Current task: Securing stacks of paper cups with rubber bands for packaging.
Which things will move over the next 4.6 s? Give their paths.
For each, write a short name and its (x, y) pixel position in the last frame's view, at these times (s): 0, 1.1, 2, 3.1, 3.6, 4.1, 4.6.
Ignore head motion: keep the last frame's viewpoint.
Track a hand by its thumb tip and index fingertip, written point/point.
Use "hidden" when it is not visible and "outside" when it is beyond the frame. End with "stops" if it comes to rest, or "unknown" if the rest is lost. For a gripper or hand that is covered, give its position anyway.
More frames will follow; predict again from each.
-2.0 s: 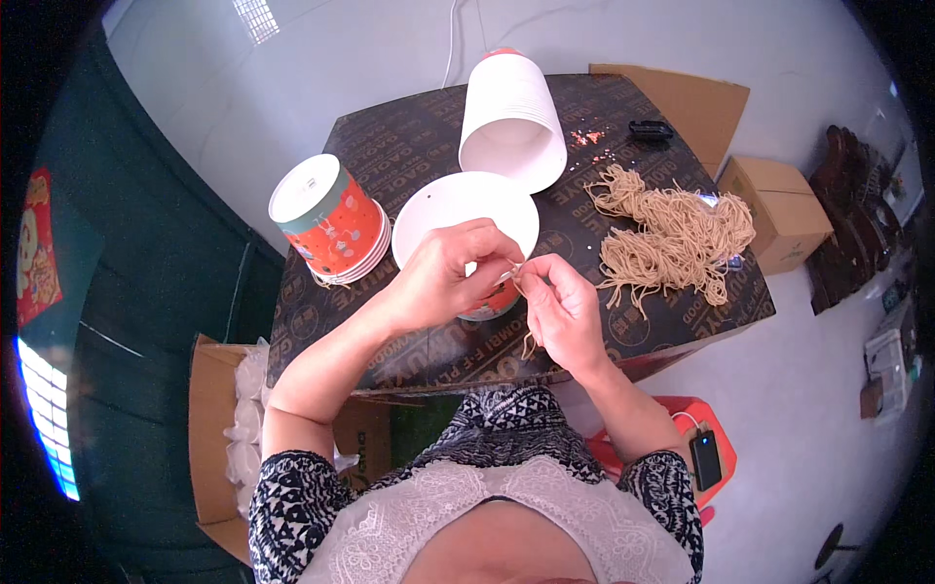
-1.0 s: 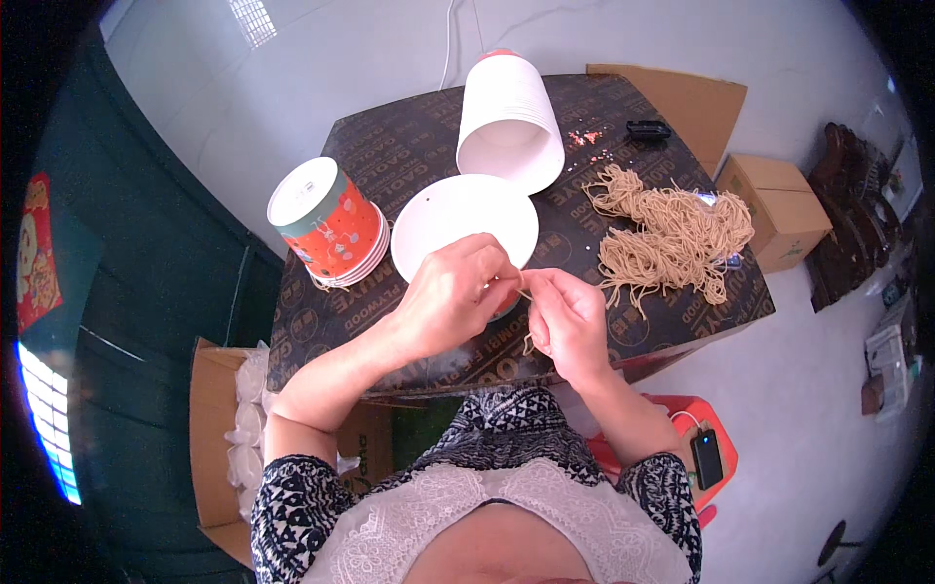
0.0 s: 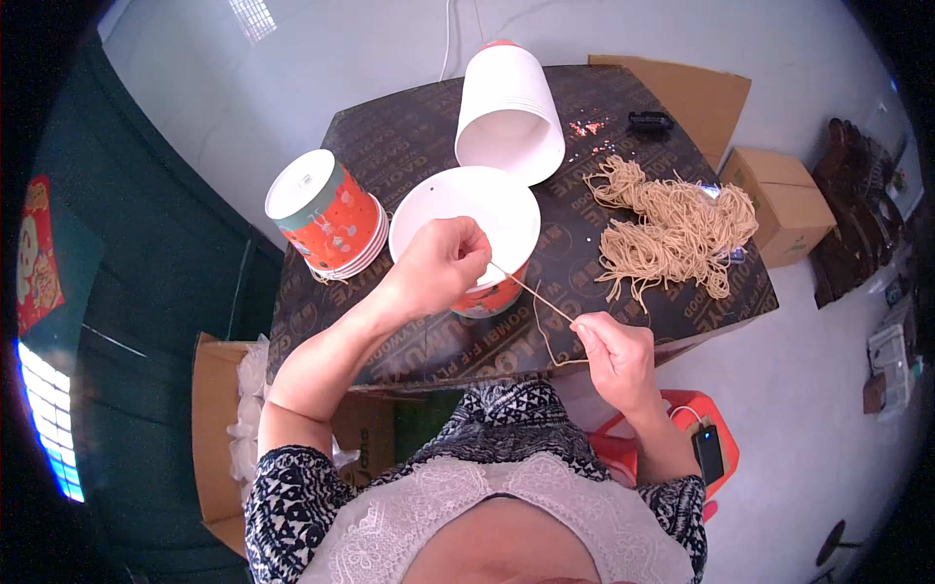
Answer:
orange paper cup with white interior: (466, 231) (472, 229) (482, 247) stops
piece of tan twine: (549, 305) (550, 290) (532, 249) (522, 251) stops
left hand: (485, 259)/(481, 264) (530, 282)/(531, 243) (505, 349)/(508, 348) (498, 331)/(496, 339) (484, 332)/(475, 315) (476, 334)/(472, 320) (439, 284)/(448, 264)
right hand: (583, 324)/(579, 321) (576, 314)/(553, 331) (536, 341)/(535, 309) (515, 339)/(519, 336) (518, 326)/(527, 333) (514, 318)/(524, 326) (516, 306)/(524, 314)

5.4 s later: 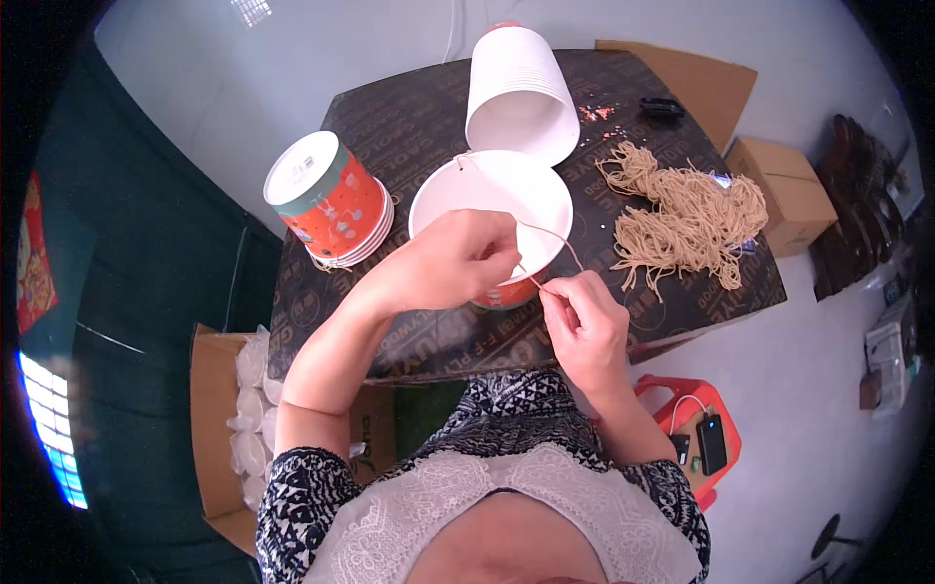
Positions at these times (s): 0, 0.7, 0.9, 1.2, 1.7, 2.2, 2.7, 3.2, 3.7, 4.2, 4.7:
orange paper cup with white interior: (494, 216) (502, 223) (506, 224) (507, 222) (509, 222) stops
piece of tan twine: (554, 235) (560, 233) (529, 231) (542, 234) (543, 237) (504, 204) (502, 206) (500, 204) (501, 203) (550, 270) (549, 263)
left hand: (507, 261)/(496, 266) (539, 272)/(540, 271) (552, 277)/(553, 273) (550, 272)/(546, 266) (551, 267)/(544, 261) (541, 270)/(540, 261) (541, 263)/(536, 259) (544, 266)/(534, 259) (543, 265)/(539, 257) (530, 247)/(524, 249) (534, 243)/(527, 245)
right hand: (547, 295)/(552, 289) (588, 257)/(582, 244) (553, 240)/(543, 227) (576, 253)/(578, 247) (565, 277)/(571, 277) (565, 260)/(562, 254) (565, 262)/(564, 254) (566, 263)/(566, 253) (569, 262)/(574, 259) (580, 291)/(585, 290) (563, 279)/(565, 277)

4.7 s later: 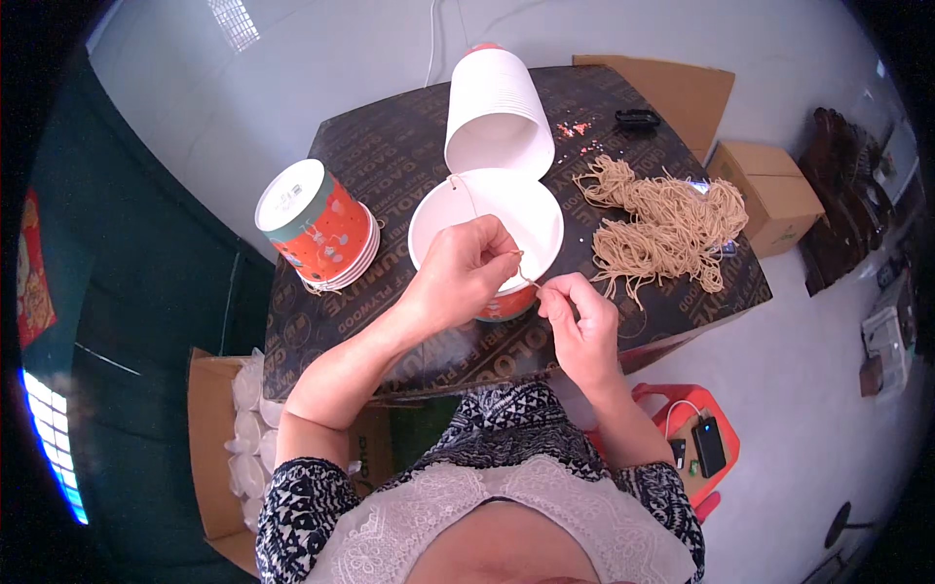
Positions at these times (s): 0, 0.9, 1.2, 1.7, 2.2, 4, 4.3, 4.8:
piece of tan twine: (526, 277) (514, 253) (509, 240) (507, 238) (507, 235) (509, 238) (532, 236) (524, 287)
left hand: (510, 260)/(505, 262) (510, 280)/(503, 279) (502, 298)/(497, 294) (494, 299)/(495, 296) (492, 311)/(497, 311) (499, 312)/(505, 306) (496, 317)/(496, 319) (476, 299)/(468, 266)
right hand: (541, 293)/(543, 291) (529, 284)/(534, 275) (528, 287)/(537, 282) (531, 290)/(545, 289) (528, 296)/(528, 287) (535, 297)/(537, 300) (564, 271)/(570, 274) (530, 296)/(530, 284)

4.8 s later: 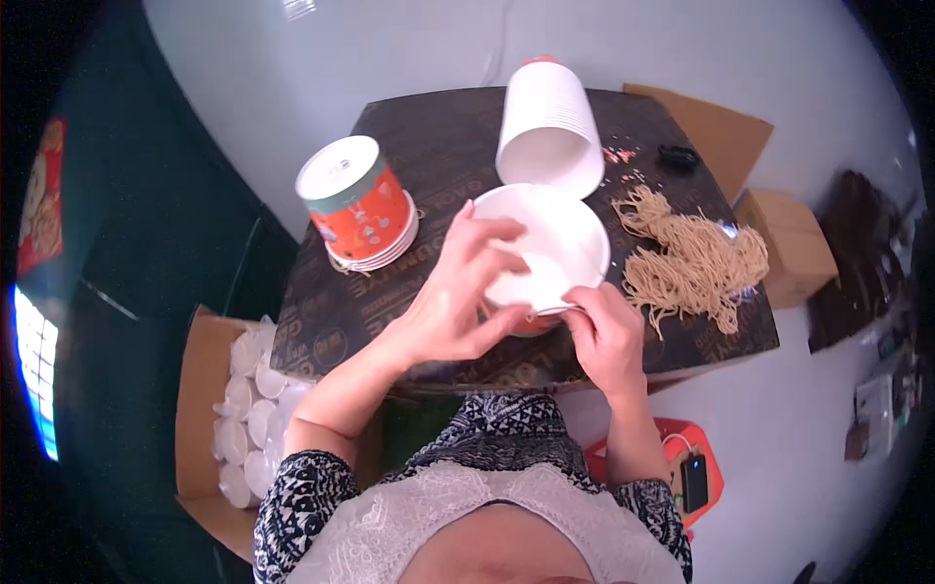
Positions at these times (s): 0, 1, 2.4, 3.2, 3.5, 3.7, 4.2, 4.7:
orange paper cup with white interior: (538, 258) (248, 245) (354, 189) stops
orange paper cup with white interior: (549, 159) (549, 159) (549, 159) (558, 169) (558, 168) (556, 170) (547, 174) (553, 181)
left hand: (519, 303)/(519, 269) (261, 310)/(170, 270) (482, 218)/(470, 204) (511, 181)/(508, 173) (512, 177)/(509, 175) (509, 176)/(506, 175) (484, 176)/(499, 178) (463, 169)/(503, 174)
right hand: (566, 309)/(570, 297) (497, 344)/(495, 313) (571, 278)/(570, 263) (603, 185)/(609, 183) (602, 185)/(607, 188) (601, 187)/(607, 191) (593, 192)/(601, 193) (612, 181)/(613, 184)

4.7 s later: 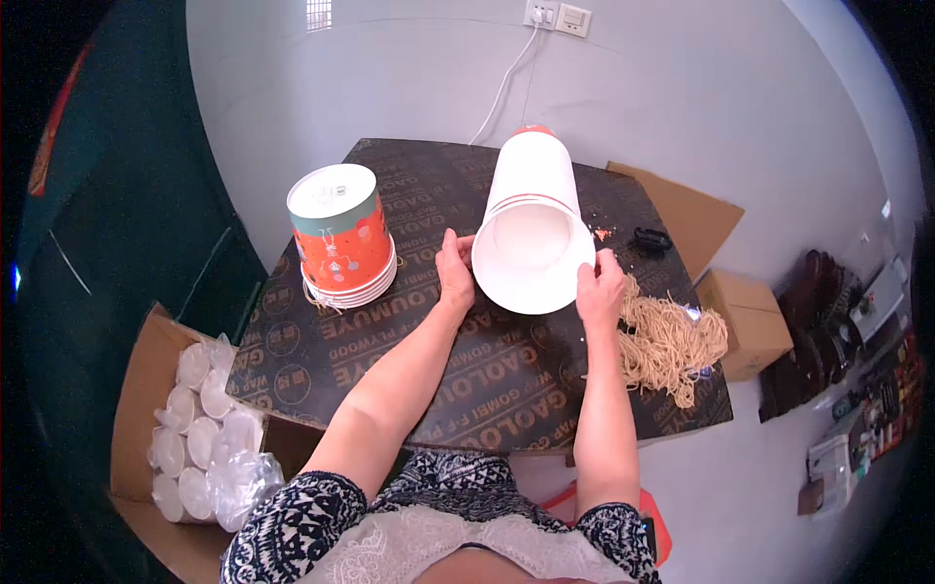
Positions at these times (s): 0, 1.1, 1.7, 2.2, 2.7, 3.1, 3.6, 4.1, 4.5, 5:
orange paper cup with white interior: (533, 255) (487, 329) stops
piece of tan twine: hidden hidden hidden (650, 323) (622, 346) (579, 377) (597, 416) (605, 409) stops
left hand: (445, 228)/(481, 239) (505, 350)/(495, 339) (467, 414)/(478, 413) (470, 393)/(480, 400) (478, 385)/(483, 391) (496, 380)/(509, 363) (507, 438)/(493, 446) (459, 404)/(447, 415) (460, 391)/(448, 402) (466, 373)/(460, 381)
right hand: (588, 262)/(588, 265) (540, 355)/(532, 345) (651, 328)/(649, 330) (654, 295)/(655, 293) (828, 238)/(815, 219) (586, 369)/(591, 309) (516, 448)/(518, 417) (538, 399)/(538, 406) (537, 389)/(536, 396) (533, 381)/(533, 390)

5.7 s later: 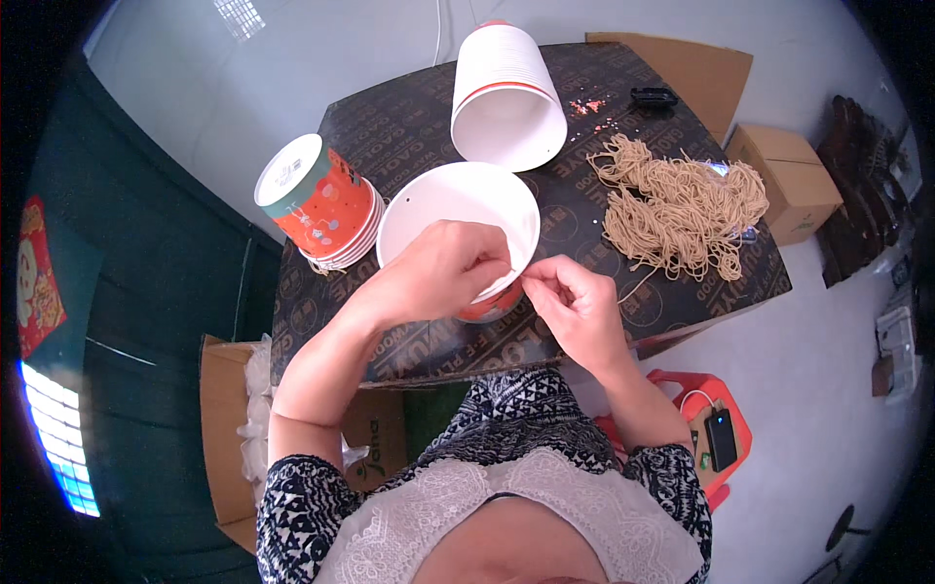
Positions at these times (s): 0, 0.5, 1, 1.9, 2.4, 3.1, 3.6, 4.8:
piece of tan twine: (624, 296) (592, 304) (541, 273) (542, 245) (542, 270) (544, 259) (532, 261) (535, 265)
left hand: (496, 271)/(494, 271) (514, 266)/(503, 281) (526, 292)/(531, 280) (532, 279)/(528, 275) (531, 285)/(527, 275) (529, 287)/(525, 275) (506, 260)/(512, 252) (527, 269)/(525, 263)
right hand: (527, 280)/(530, 281) (530, 329)/(528, 325) (556, 241)/(544, 230) (546, 274)/(547, 259) (553, 269)/(553, 262) (552, 272)/(553, 263) (541, 268)/(541, 260) (540, 275)/(545, 263)

